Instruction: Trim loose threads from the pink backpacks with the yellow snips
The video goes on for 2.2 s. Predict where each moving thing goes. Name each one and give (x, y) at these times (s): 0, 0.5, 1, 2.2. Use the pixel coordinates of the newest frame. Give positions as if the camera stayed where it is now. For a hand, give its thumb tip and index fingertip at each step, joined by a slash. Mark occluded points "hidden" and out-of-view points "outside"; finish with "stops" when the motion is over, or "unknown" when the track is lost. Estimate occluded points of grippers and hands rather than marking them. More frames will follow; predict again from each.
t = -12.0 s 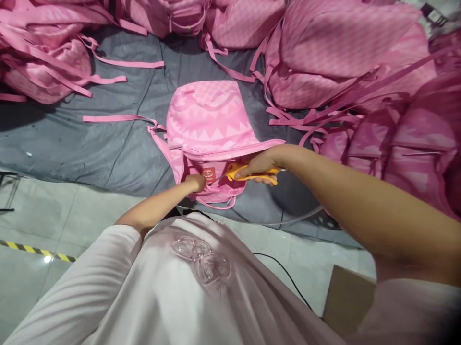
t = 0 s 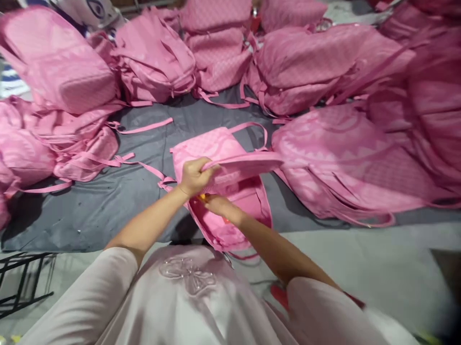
yellow snips tool: hidden hidden (237, 220) (246, 203)
pink patterned backpack: (223, 187) (214, 182) (212, 183) (238, 183)
left hand: (222, 165)/(215, 172) (221, 171)/(209, 182) (213, 160)/(204, 174) (223, 170)/(209, 178)

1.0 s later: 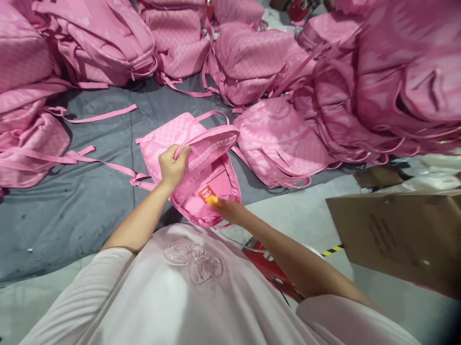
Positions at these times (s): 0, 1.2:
yellow snips tool: (212, 200) (218, 185)
pink patterned backpack: (191, 168) (214, 164)
left hand: (190, 145)/(182, 161) (201, 153)/(186, 164)
right hand: (209, 196)/(215, 195) (214, 184)/(216, 183)

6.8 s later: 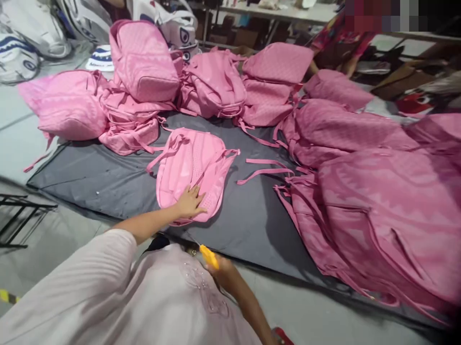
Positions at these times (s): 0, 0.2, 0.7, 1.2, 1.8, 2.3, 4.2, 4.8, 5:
yellow snips tool: (209, 257) (235, 241) (213, 170) (184, 170) (221, 181) hidden (208, 222) (186, 241) (189, 241)
pink patterned backpack: (193, 174) (184, 175) (180, 175) (178, 173) (178, 172) (178, 175) (190, 164) stops
left hand: (207, 212)/(204, 195) (180, 212)/(180, 200) (154, 189)/(157, 186) (149, 188)/(157, 192) (194, 213)/(194, 195) (195, 205)/(193, 192) (159, 177)/(170, 185) (170, 173)/(177, 181) (173, 191)/(172, 185)
right hand: (210, 264)/(207, 261) (227, 245)/(223, 243) (206, 166)/(210, 171) (176, 172)/(184, 177) (217, 180)/(222, 186) unknown

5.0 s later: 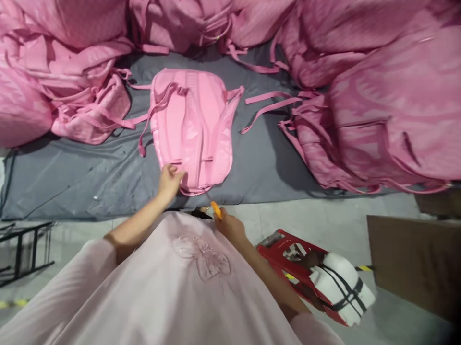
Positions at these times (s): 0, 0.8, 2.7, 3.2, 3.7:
yellow snips tool: (216, 211) (238, 207) hidden (252, 213) (227, 181)
pink patterned backpack: (191, 129) (238, 105) (246, 150) (225, 149) (233, 146)
left hand: (185, 171)/(180, 164) (222, 143)/(211, 133) (235, 134)/(220, 153) (210, 125)/(203, 145) (226, 132)/(215, 148)
right hand: (214, 217)/(218, 215) (234, 213)/(238, 198) unknown

